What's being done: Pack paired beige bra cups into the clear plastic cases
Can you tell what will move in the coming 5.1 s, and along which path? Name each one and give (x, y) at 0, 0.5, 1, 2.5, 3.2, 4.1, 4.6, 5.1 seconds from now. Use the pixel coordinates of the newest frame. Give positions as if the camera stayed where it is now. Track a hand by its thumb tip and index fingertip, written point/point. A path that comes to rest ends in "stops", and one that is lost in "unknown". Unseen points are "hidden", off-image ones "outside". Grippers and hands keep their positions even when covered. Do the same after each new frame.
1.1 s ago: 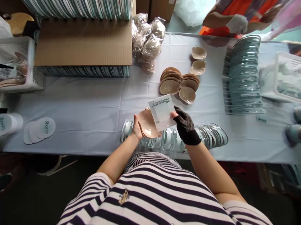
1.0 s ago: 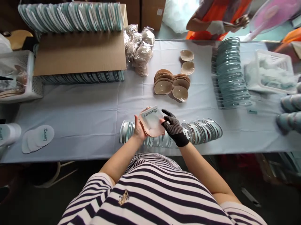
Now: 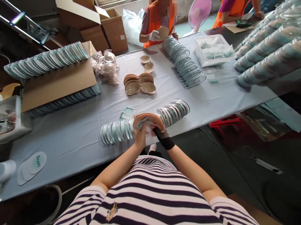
beige bra cup pair: (149, 120) (171, 128) (157, 131) (154, 126) (154, 128) hidden hidden hidden
white printed sachet: (147, 125) (169, 132) hidden hidden hidden hidden hidden hidden
left hand: (146, 123)/(142, 118) (149, 127)/(151, 125) (150, 130)/(151, 127) (151, 130)/(155, 116) (151, 129)/(151, 127) (150, 134)/(154, 132) (153, 126)/(153, 125) (137, 132)/(138, 120)

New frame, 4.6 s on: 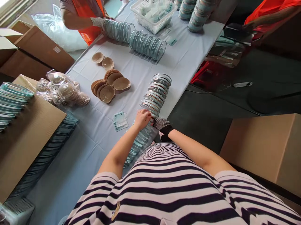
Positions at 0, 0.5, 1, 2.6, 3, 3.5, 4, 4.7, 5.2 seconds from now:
row of empty clear cases: (137, 144) (124, 147) (119, 152) stops
left hand: (150, 116)/(150, 115) (140, 131)/(133, 120) (146, 118)/(145, 104) (145, 79)/(146, 83) (145, 80)/(146, 84) (144, 83)/(145, 87) (143, 81)/(144, 83) (147, 85)/(144, 84) (148, 85)/(145, 84)
right hand: (151, 124)/(150, 119) (149, 117)/(144, 111) (158, 89)/(161, 81) (152, 84)/(155, 84) (150, 83)/(152, 86) (148, 84)/(150, 86) (143, 83)/(145, 85) (157, 91)/(158, 90) (153, 89)/(156, 91)

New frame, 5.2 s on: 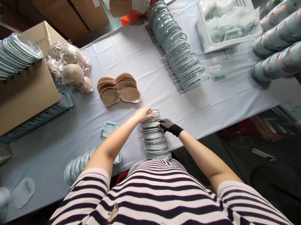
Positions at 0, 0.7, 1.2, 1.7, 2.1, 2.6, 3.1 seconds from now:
left hand: (153, 116)/(153, 111) (152, 117)/(149, 107) (153, 118)/(152, 108) (153, 118)/(151, 108) (153, 120)/(153, 109) (154, 120)/(153, 109) (150, 122)/(148, 111)
right hand: (156, 124)/(157, 127) (164, 133)/(163, 133) (160, 134)/(162, 137) (156, 127)/(156, 128) (165, 145)/(165, 145) (158, 148)/(161, 151) (146, 137)/(146, 137)

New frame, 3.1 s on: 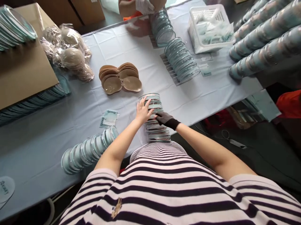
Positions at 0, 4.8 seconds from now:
left hand: (153, 107)/(151, 98) (155, 145)/(155, 145)
right hand: (150, 121)/(150, 122) (159, 135)/(154, 133)

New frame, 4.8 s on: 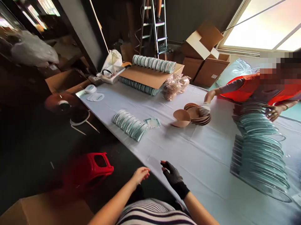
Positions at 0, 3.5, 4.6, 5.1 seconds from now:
beige bra cup pair: hidden (166, 131) (143, 141) (144, 134)
left hand: (154, 169)/(152, 171) (168, 122)/(171, 123) (147, 138)/(143, 140) (150, 133)/(150, 138)
right hand: (166, 167)/(164, 162) (168, 125)/(168, 128) (150, 137)/(149, 139) (158, 132)/(157, 135)

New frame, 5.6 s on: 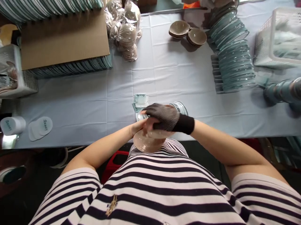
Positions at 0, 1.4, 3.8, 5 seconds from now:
beige bra cup pair: (150, 137) (148, 119) (153, 115) (189, 108)
white printed sachet: (141, 100) (141, 100) (158, 114) (182, 111)
left hand: (154, 117)/(159, 120) (133, 111)/(146, 111) (145, 106)/(155, 105) (181, 113)/(180, 107)
right hand: (153, 123)/(146, 109) (146, 100)/(147, 99) (162, 110)/(161, 112) (191, 115)/(187, 112)

